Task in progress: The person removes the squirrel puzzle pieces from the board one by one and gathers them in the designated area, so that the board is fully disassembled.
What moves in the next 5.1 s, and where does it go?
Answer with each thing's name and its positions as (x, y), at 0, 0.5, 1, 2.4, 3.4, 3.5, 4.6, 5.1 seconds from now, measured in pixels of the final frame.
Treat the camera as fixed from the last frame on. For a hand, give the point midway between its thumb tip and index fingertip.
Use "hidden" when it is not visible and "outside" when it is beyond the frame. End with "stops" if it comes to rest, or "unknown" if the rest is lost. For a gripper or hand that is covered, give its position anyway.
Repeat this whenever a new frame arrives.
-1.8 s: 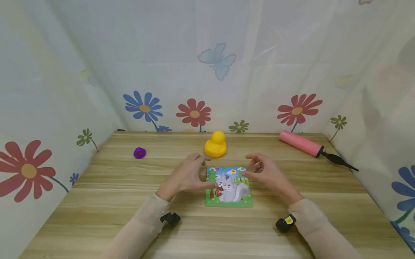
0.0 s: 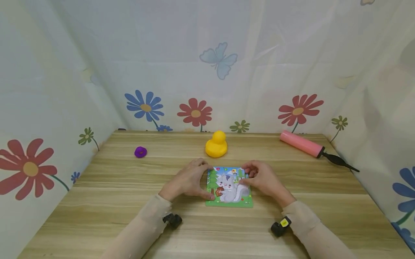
puzzle piece with sky, flower and trees: (241, 173) (242, 173) (249, 166) (294, 171) stops
right hand: (236, 173) (238, 172) (247, 164) (291, 169) (291, 171) (291, 171) (273, 146) (255, 156)

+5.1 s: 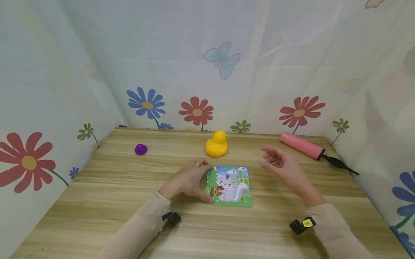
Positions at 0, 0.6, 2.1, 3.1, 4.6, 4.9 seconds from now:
puzzle piece with squirrel tail tip: (242, 186) (242, 186) (242, 184) (242, 184) (285, 156) (295, 160)
right hand: (255, 156) (239, 176) (237, 183) (236, 183) (282, 158) (291, 161)

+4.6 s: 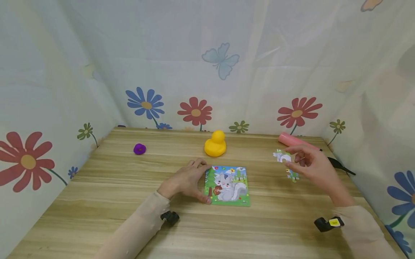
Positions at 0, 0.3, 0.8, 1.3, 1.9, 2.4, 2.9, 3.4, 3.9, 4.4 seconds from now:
puzzle piece with squirrel tail tip: (283, 156) (292, 160) (298, 177) (298, 189) stops
right hand: (279, 158) (289, 161) (294, 176) (293, 186) (292, 188) (292, 187) (294, 181) (287, 159) (263, 157) (245, 171)

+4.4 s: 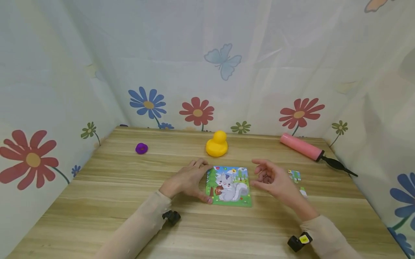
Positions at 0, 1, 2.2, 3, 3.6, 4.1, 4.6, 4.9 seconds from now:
right hand: (246, 171) (237, 190) stops

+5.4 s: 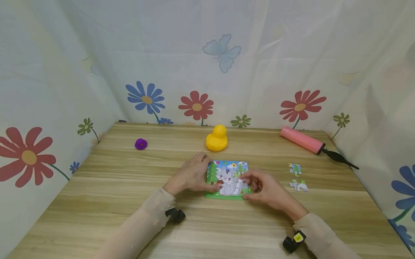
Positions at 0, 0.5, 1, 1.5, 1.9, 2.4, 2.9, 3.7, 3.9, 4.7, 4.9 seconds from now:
puzzle piece with gray fur and grass: (243, 187) (242, 185) (242, 185) (247, 180) (265, 169) (289, 162) (310, 176) (308, 203) stops
right hand: (236, 186) (237, 184) (237, 184) (242, 179) (259, 168) (283, 162) (303, 173) (301, 198) stops

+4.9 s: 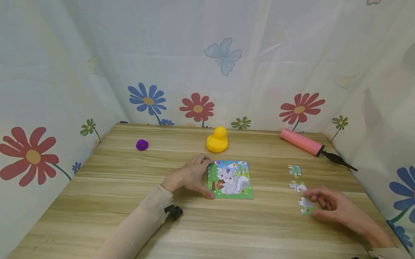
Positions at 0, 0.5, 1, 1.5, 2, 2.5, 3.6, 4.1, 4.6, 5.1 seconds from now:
right hand: (299, 198) (303, 177) (285, 157) (255, 150) (234, 156) (229, 164) (227, 170) (225, 167) stops

